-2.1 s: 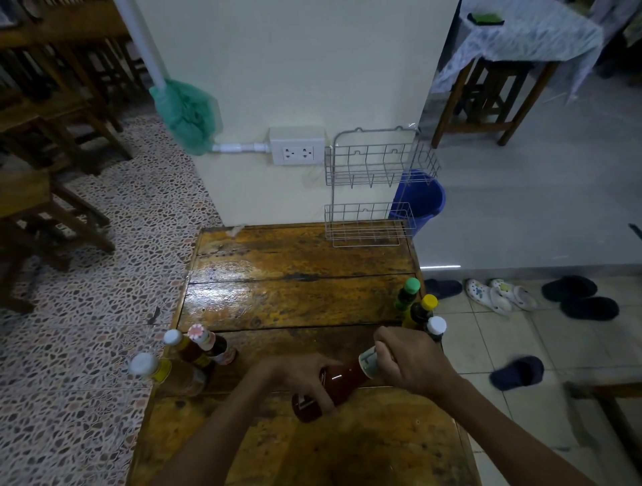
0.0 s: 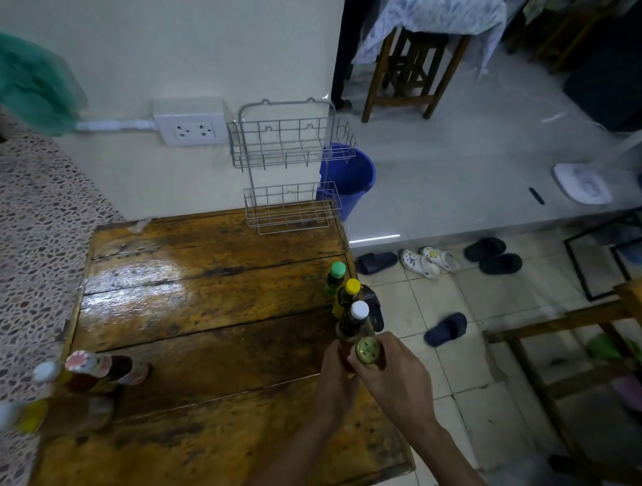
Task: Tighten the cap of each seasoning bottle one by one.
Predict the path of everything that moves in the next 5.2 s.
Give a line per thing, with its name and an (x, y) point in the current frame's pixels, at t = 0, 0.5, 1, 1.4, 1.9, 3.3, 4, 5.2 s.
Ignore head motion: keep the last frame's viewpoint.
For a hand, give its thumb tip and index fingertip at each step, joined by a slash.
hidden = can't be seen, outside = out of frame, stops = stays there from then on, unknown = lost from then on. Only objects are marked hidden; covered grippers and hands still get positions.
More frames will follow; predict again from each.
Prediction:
tall amber sauce bottle with white cap: (55, 415) (55, 415) (55, 415) (55, 415) (55, 415) (188, 431) (191, 426) (208, 442)
right hand: (349, 358)/(370, 348) (351, 355)/(369, 340) (346, 359)/(384, 324) (214, 376)/(241, 346) outside (195, 389)/(220, 405) (202, 380)/(218, 400) (245, 411)/(253, 408)

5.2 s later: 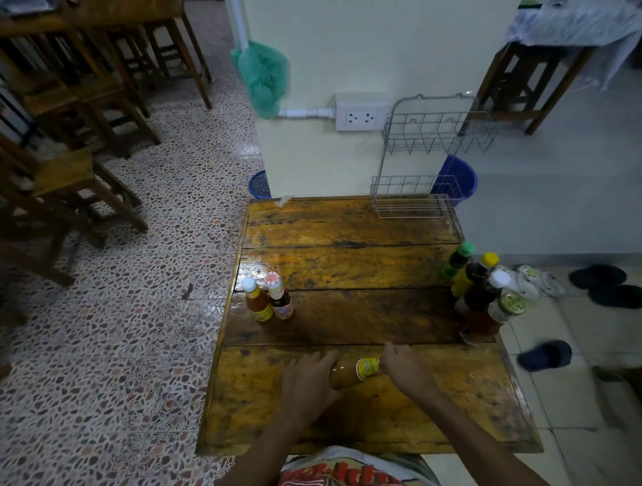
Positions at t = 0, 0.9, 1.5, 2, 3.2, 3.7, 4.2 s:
tall amber sauce bottle with white cap: (349, 372) (358, 374) (418, 289) (452, 247) (443, 260) stops
small orange sauce bottle with yellow label: (258, 301) (258, 301) (258, 301) (258, 301) (258, 301) (258, 301) (243, 310)
left hand: (343, 390)/(336, 356) (353, 390)/(348, 359) (431, 306)/(409, 286) (460, 267)/(445, 248) (374, 295)/(363, 288) (259, 318)/(247, 314) (263, 313)/(246, 301)
right hand: (385, 350)/(388, 352) (397, 375)/(400, 373) (432, 264)/(447, 265) (456, 225)/(465, 207) (423, 221)/(434, 215) (250, 287)/(241, 268) (243, 299)/(238, 282)

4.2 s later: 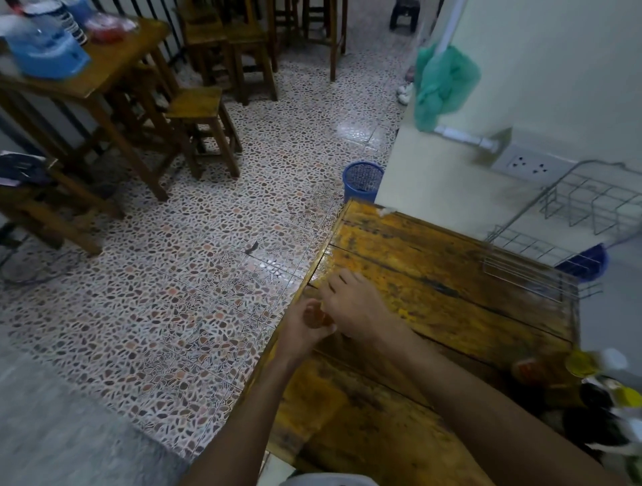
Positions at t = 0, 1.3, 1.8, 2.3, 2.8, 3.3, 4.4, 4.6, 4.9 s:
small orange sauce bottle with yellow label: (317, 315) (405, 379) (429, 375) (432, 380) (445, 410) (543, 413) (554, 400) stops
left hand: (338, 329)/(324, 308) (406, 401)/(395, 385) (410, 398)/(404, 373) (426, 400)/(415, 379) (428, 426)/(424, 389) (548, 441)/(532, 400) (544, 414)/(543, 386) (540, 416)/(537, 382) (470, 394)/(456, 368)
right hand: (328, 312)/(330, 292) (432, 354)/(442, 362) (476, 359)/(474, 355) (463, 361)/(468, 366) (493, 399)/(491, 411) (575, 414)/(593, 414) (585, 399)/(588, 392) (590, 403)/(592, 384) (543, 381)/(554, 372)

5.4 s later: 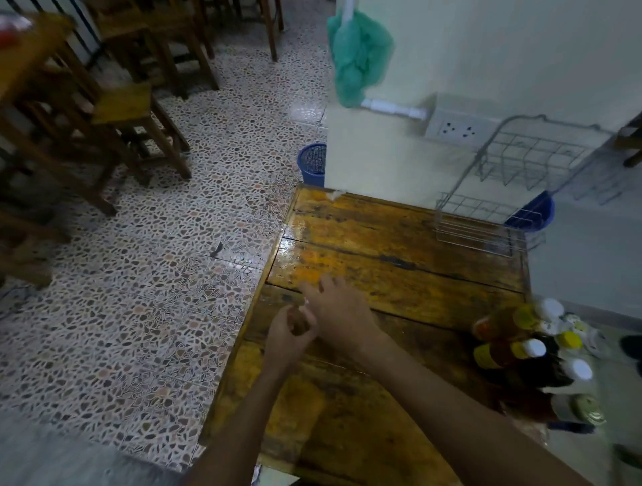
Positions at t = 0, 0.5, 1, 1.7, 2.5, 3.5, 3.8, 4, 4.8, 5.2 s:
small dark sauce bottle with pink-white cap: (299, 321) (363, 345) (390, 374) (390, 371) (391, 376) (382, 401) (394, 400) (421, 392) (499, 395) (494, 391)
left hand: (318, 327)/(306, 314) (374, 362)/(368, 344) (384, 390)/(377, 364) (380, 387)/(375, 366) (384, 397)/(378, 373) (371, 411)/(371, 379) (379, 405)/(383, 371) (423, 407)/(411, 379) (494, 406)/(496, 386) (488, 403)/(498, 388)
right hand: (305, 307)/(306, 285) (378, 331)/(391, 330) (432, 402)/(434, 383) (429, 362)/(437, 379) (420, 369)/(432, 376) (419, 417)/(420, 417) (424, 392)/(426, 424) (440, 387)/(456, 406) (502, 392)/(508, 391) (493, 406)/(506, 383)

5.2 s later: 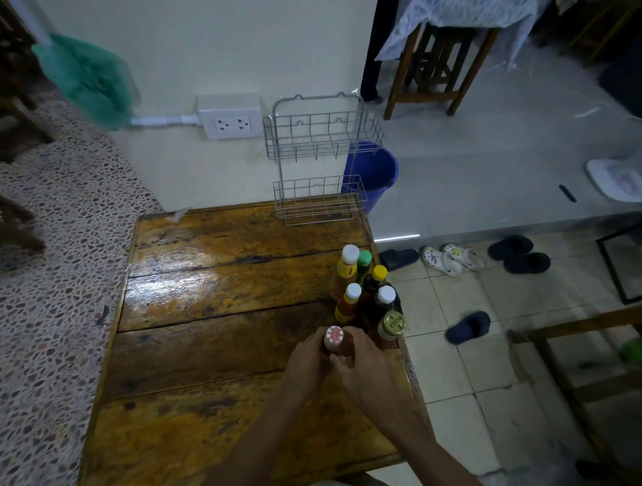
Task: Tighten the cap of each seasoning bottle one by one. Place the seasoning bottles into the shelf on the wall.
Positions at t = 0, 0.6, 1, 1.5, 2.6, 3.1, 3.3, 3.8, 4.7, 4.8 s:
red sauce bottle with gold cap: (386, 329) (384, 332) (383, 331) (384, 332) (321, 121) (260, 44) (264, 67) (269, 83) (266, 77) (269, 85)
left hand: (340, 353)/(343, 336) (330, 365)/(326, 331) (330, 361)/(327, 328) (335, 361)/(330, 327) (330, 187)/(320, 133) (272, 88)/(256, 51) (274, 102)/(259, 77) (274, 122)/(261, 97) (276, 140)/(255, 107) (277, 152)/(257, 118)
right hand: (331, 355)/(340, 330) (366, 349)/(394, 327) (368, 351)/(393, 323) (368, 350)/(392, 321) (308, 161)/(337, 120) (257, 82)/(272, 54) (260, 101)/(275, 77) (269, 117)/(281, 94) (283, 124)/(301, 96) (300, 138)/(315, 110)

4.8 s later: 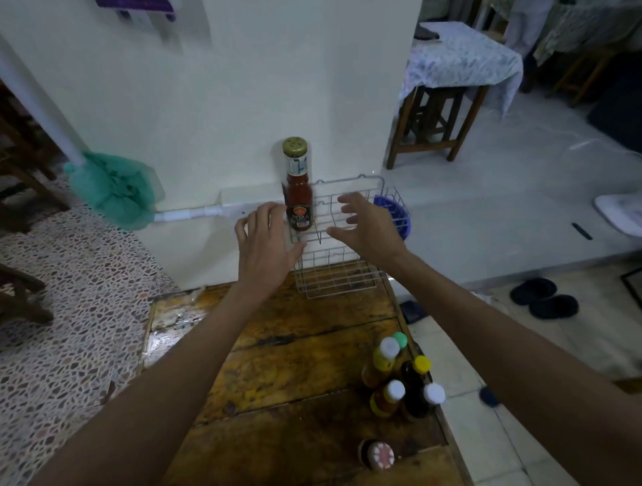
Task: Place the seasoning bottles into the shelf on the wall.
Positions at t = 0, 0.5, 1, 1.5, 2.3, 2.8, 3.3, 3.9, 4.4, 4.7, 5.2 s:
tall amber sauce bottle with white cap: (379, 364) (381, 362) (369, 336) (359, 173) (325, 170) (326, 178) stops
left hand: (304, 242)/(283, 211) (376, 367)/(370, 334) (382, 349)/(377, 330) (379, 169)/(363, 151) (337, 134)/(322, 111) (335, 147)/(324, 123) (338, 148)/(324, 123) (332, 152)/(318, 114) (330, 155)/(315, 116) (326, 144)/(323, 115) (325, 146)/(322, 115)
right hand: (329, 231)/(342, 201) (385, 357)/(385, 331) (377, 327)/(379, 307) (359, 215)/(371, 183) (322, 196)/(333, 177) (323, 203)/(332, 182) (329, 202)/(333, 182) (320, 211)/(330, 182) (326, 209)/(333, 181) stops

